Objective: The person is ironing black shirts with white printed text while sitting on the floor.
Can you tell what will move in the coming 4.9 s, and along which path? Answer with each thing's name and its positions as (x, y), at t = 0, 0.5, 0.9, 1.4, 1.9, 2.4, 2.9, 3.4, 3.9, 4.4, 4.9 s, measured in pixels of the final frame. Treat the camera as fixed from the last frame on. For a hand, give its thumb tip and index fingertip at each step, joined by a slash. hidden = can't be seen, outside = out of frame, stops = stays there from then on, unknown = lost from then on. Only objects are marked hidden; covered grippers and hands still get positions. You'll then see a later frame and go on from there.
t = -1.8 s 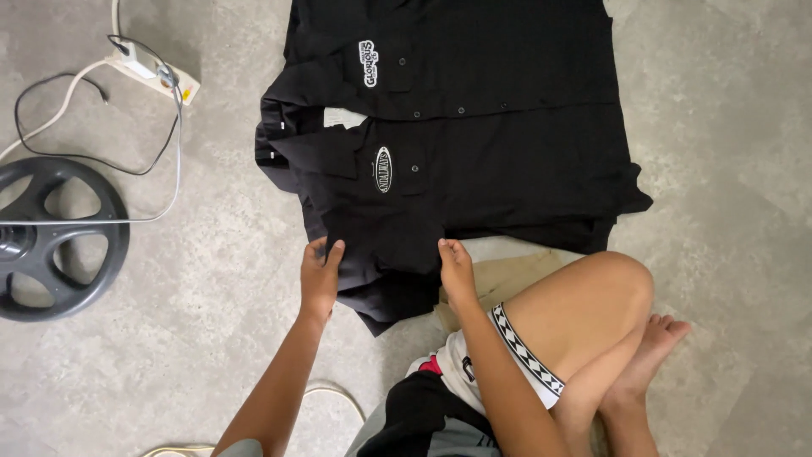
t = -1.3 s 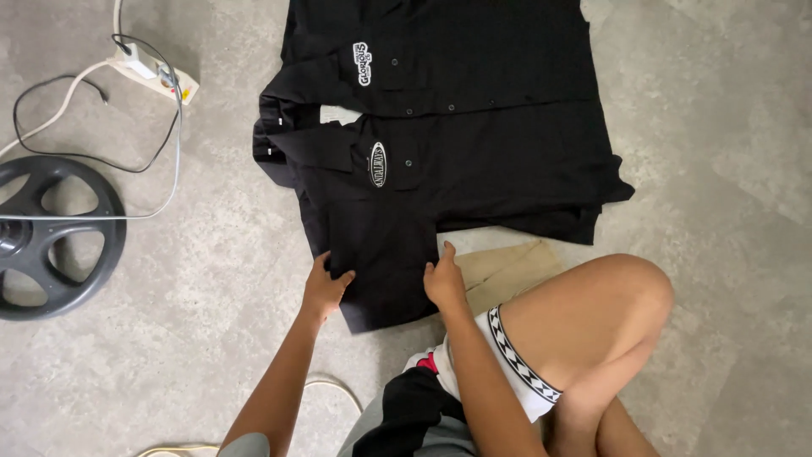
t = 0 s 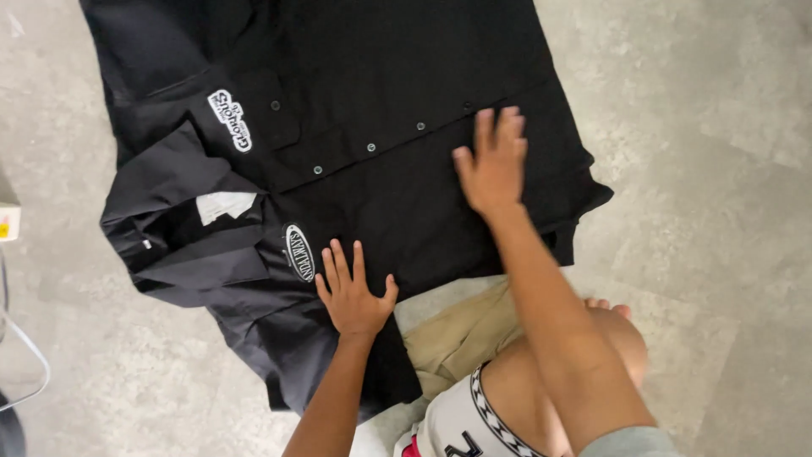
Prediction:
left hand: (390, 279)/(357, 242) (389, 280)/(357, 244) (389, 285)/(352, 250) (385, 283)/(351, 247) (387, 284)/(351, 247) (388, 277)/(350, 246) (386, 287)/(350, 251) (449, 251)/(441, 220) outside outside outside
right hand: (459, 150)/(485, 112) (514, 144)/(547, 119) (338, 250)/(330, 211) (282, 174)/(289, 124) (287, 177)/(275, 133) (308, 120)/(331, 76) (428, 184)/(448, 142) outside outside outside outside

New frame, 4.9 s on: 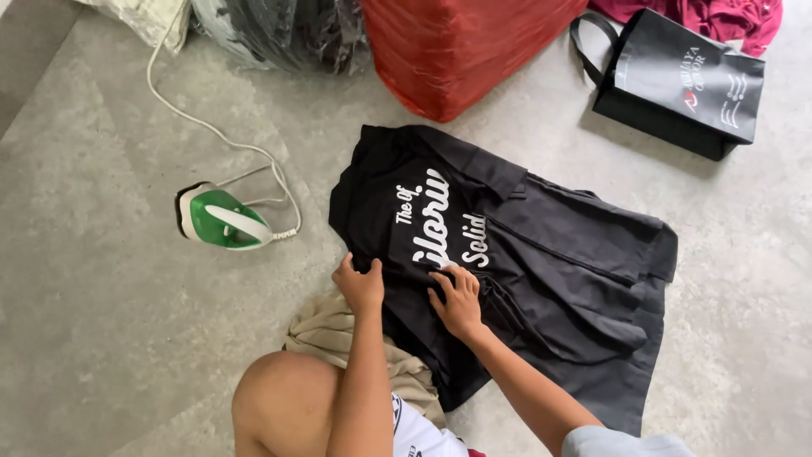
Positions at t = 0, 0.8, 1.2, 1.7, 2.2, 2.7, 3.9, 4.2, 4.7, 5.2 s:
black shirt with white script lettering: (495, 254) (495, 251) (509, 233) (509, 233) (509, 233) (486, 244) (226, 311) (43, 438) (84, 444) outside
green and white iron: (222, 218) (222, 218) (222, 218) (204, 175) (230, 156) stops
left hand: (375, 261)/(351, 256) (383, 252)/(371, 249) (218, 260)/(218, 265) (217, 205)/(224, 203) (296, 210)/(323, 214) (370, 242)/(349, 239) (89, 377)/(122, 363) outside outside outside
right hand: (430, 291)/(432, 273) (380, 310)/(378, 307) (263, 252)/(271, 217) (226, 200)/(245, 190) (317, 209)/(320, 189) (384, 275)/(384, 274) (308, 264)/(306, 262) (62, 355)/(86, 359) (188, 352)/(204, 347) outside/(126, 455)

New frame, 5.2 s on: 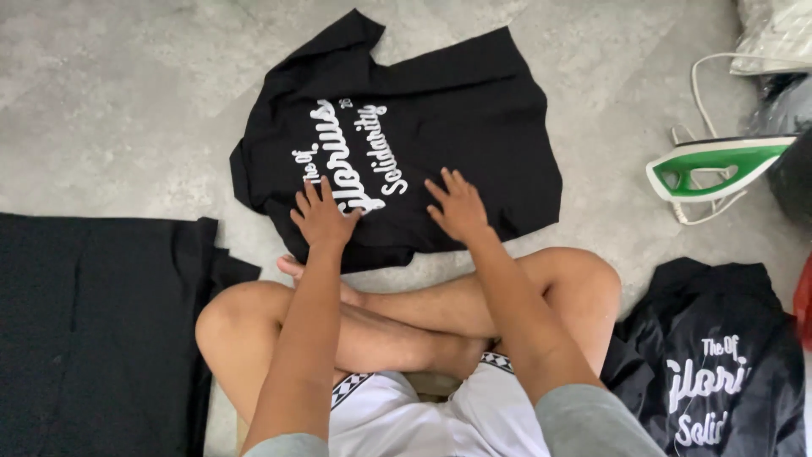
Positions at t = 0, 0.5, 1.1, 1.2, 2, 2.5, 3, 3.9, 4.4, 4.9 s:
black shirt with white script lettering: (406, 152) (421, 159) (424, 164) (421, 161) (426, 135) (428, 142) (431, 144) (430, 141) (430, 132) (430, 134)
left hand: (359, 212)/(322, 180) (370, 247)/(323, 198) (364, 233)/(322, 187) (345, 212)/(293, 188) (352, 196)/(331, 200) (358, 205)/(328, 193) (337, 215)/(320, 214) (453, 237)/(453, 220) (444, 237)/(442, 233) (444, 238)/(442, 234)
right hand: (430, 207)/(428, 183) (444, 252)/(480, 223) (425, 266)/(430, 224) (415, 276)/(404, 236) (405, 233)/(424, 230) (401, 235)/(410, 222) (412, 218)/(415, 215) (558, 215)/(575, 220) (539, 201)/(548, 197) (581, 159)/(568, 172)

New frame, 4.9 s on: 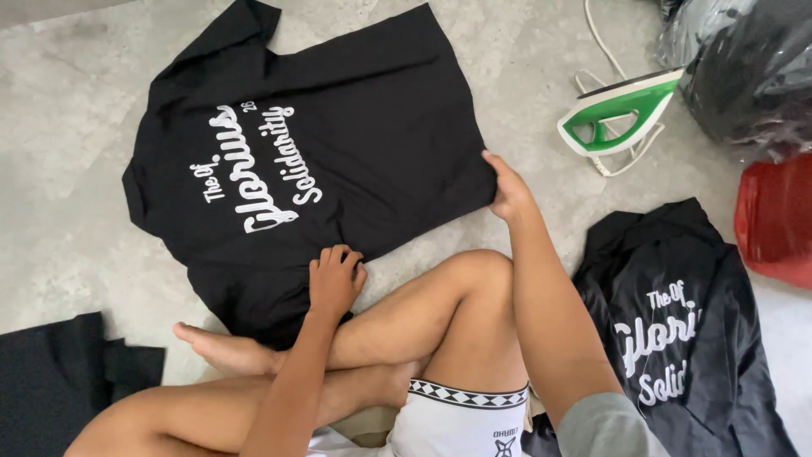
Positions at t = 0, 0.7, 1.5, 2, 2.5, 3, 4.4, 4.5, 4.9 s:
black shirt with white script lettering: (311, 159) (317, 168) (320, 171) (323, 171) (313, 158) stops
left hand: (359, 265)/(357, 261) (351, 263)/(352, 256) (250, 308)/(205, 264) (296, 291)/(254, 262) (286, 210)/(263, 187) stops
right hand: (478, 146)/(476, 157) (406, 199)/(406, 185) (412, 263)/(402, 197) (389, 265)/(379, 227) (324, 175)/(322, 153) (184, 118)/(192, 91) (338, 70)/(361, 45) (319, 90)/(330, 55) (372, 78)/(388, 52)

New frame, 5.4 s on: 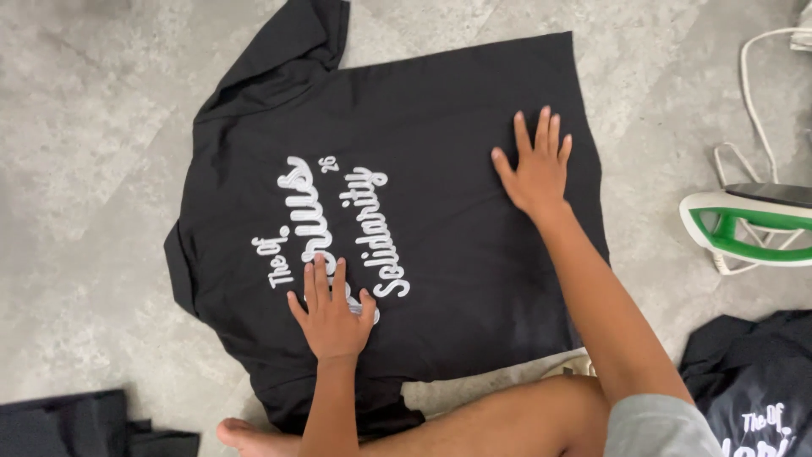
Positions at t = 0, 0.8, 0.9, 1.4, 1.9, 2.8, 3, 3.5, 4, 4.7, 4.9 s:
black shirt with white script lettering: (393, 228) (393, 228) (393, 228) (406, 240) stops
green and white iron: (749, 226) (749, 226) (749, 226) (749, 226) (749, 226) (696, 264) (696, 255) (535, 292) (528, 268) (530, 266) (546, 295)
left hand: (362, 290)/(342, 260) (364, 294)/(342, 262) (365, 293)/(341, 262) (513, 354)/(512, 310) (570, 335)/(567, 300) (642, 322)/(630, 295) (607, 301)/(604, 282) (464, 358)/(415, 313) (461, 349)/(412, 304) (457, 341)/(408, 300) (458, 342)/(411, 301)
right hand: (494, 151)/(519, 117) (560, 225)/(588, 190) (544, 267)/(556, 230) (595, 332)/(611, 327) (685, 292)/(706, 287) (678, 284)/(690, 289) (682, 286)/(691, 285) (567, 309)/(548, 284) (507, 269)/(544, 256) (513, 288)/(548, 267) (528, 318)/(561, 296)

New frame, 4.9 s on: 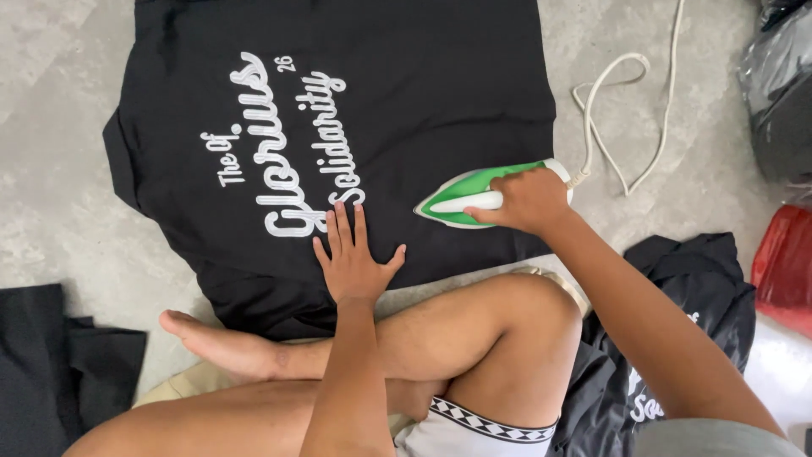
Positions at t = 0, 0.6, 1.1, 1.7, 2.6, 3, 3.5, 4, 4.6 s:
black shirt with white script lettering: (349, 140) (349, 140) (349, 140) (349, 140) (349, 140) (349, 140) (349, 140) (352, 108) (349, 85)
green and white iron: (486, 198) (484, 181) (498, 199) (589, 207) (636, 221) stops
left hand: (404, 248)/(357, 204) (405, 250)/(359, 206) (409, 254)/(361, 211) (511, 187)/(501, 197) (593, 252)/(572, 233) (452, 222)/(454, 204) (236, 241)/(197, 209) (233, 155)/(200, 121) (245, 263)/(199, 184)
right hand: (468, 216)/(500, 198) (466, 186)/(500, 173) (476, 194)/(504, 188) (613, 202)/(587, 230) (641, 247)/(608, 232) (608, 257)/(631, 248) (380, 201)/(400, 158) (387, 134)/(407, 95) (300, 250)/(296, 224)

